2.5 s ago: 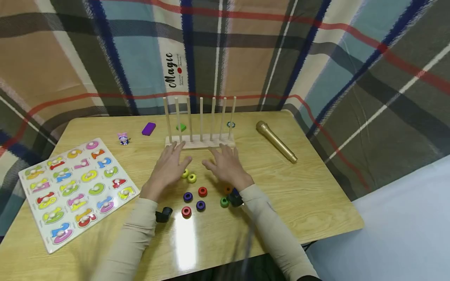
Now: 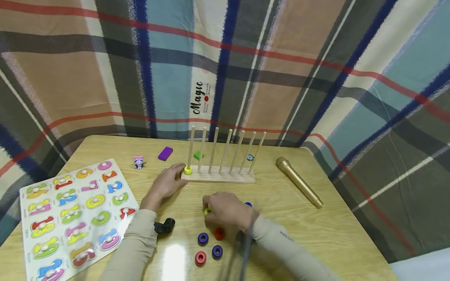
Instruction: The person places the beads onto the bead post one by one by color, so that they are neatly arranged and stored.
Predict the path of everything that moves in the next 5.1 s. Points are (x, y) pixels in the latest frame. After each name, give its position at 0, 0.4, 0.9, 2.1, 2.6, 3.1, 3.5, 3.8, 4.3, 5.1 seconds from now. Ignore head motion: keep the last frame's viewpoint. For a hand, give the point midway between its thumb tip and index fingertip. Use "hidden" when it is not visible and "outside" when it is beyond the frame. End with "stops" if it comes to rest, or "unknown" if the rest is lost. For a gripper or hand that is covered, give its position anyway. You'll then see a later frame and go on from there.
yellow bead: (207, 212) (198, 126) (193, 130) (189, 164) stops
red bead: (200, 258) (200, 258) (200, 258) (200, 258) (200, 175) (206, 128) (199, 168) stops
red bead: (219, 233) (219, 233) (219, 233) (219, 233) (219, 233) (219, 233) (219, 233) (221, 228) (213, 169) (205, 126)
right hand: (200, 211) (192, 129) (186, 128) (195, 235) (193, 179) (199, 129) (204, 139) (214, 225) (208, 173) (202, 127)

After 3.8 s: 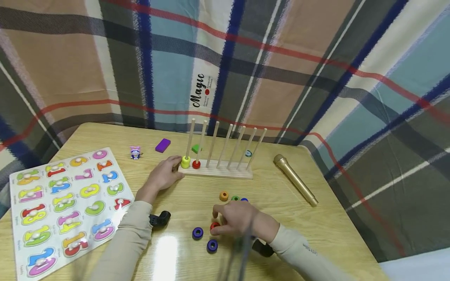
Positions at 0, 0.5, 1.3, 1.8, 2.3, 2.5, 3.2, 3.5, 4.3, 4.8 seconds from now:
red bead: (215, 226) (211, 166) (205, 121) (197, 160) stops
dark purple bead: (198, 233) (198, 233) (198, 233) (198, 233) (197, 235) (199, 222) (218, 121) (216, 123) (208, 166) (208, 166)
dark purple bead: (212, 246) (212, 246) (212, 246) (212, 246) (212, 246) (212, 246) (212, 246) (212, 246) (213, 246) (215, 198)
right hand: (208, 224) (206, 170) (201, 122) (198, 145) (192, 237) (194, 221) (212, 121) (211, 122) (207, 242) (210, 200)

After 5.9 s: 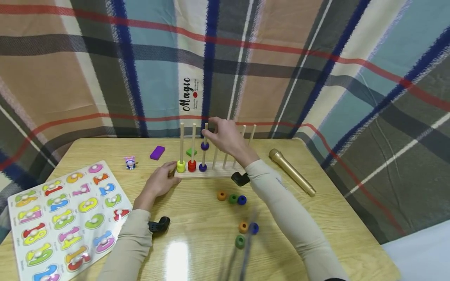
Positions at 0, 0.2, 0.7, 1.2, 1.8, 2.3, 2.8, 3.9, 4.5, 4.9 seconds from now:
green bead: (233, 198) (233, 198) (233, 198) (226, 136) (220, 128) (213, 167) stops
green bead: (240, 242) (240, 242) (240, 242) (240, 242) (240, 242) (240, 242) (239, 241) (219, 126) (214, 162) (214, 162)
right hand: (202, 125) (213, 135) (227, 200) (221, 139) (214, 127) (222, 164) (234, 241) (214, 128) (217, 169) (216, 198)

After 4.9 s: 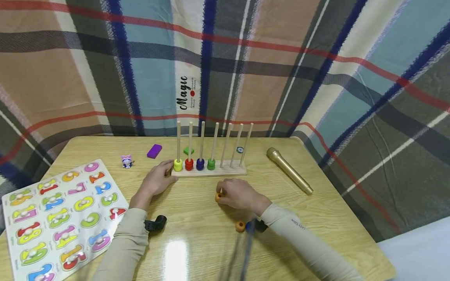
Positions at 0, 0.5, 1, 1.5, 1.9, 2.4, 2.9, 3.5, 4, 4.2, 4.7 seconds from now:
orange bead: (219, 196) (232, 137) (230, 122) (221, 166) stops
orange bead: (240, 226) (240, 226) (240, 226) (240, 226) (240, 226) (239, 222) (233, 125) (230, 123) (222, 161) stops
blue bead: (239, 199) (239, 199) (239, 199) (239, 199) (239, 199) (239, 199) (239, 199) (239, 199) (239, 199) (239, 199) (241, 180)
right hand: (213, 197) (225, 141) (224, 122) (224, 124) (226, 162) (233, 223) (227, 129) (224, 124) (232, 139) (230, 179) (234, 180)

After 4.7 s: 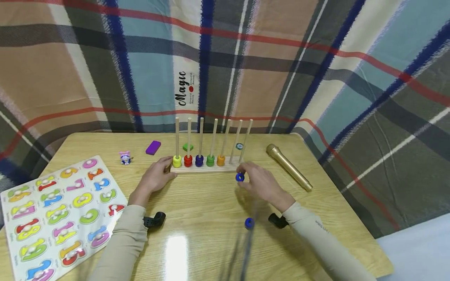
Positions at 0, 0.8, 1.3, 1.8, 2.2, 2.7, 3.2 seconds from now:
blue bead: (240, 177) (240, 124) (230, 162) stops
blue bead: (250, 223) (250, 223) (250, 223) (248, 215) (246, 137) (241, 120) (240, 123)
right hand: (233, 177) (233, 122) (237, 171) (240, 217) (239, 140) (235, 121) (234, 123)

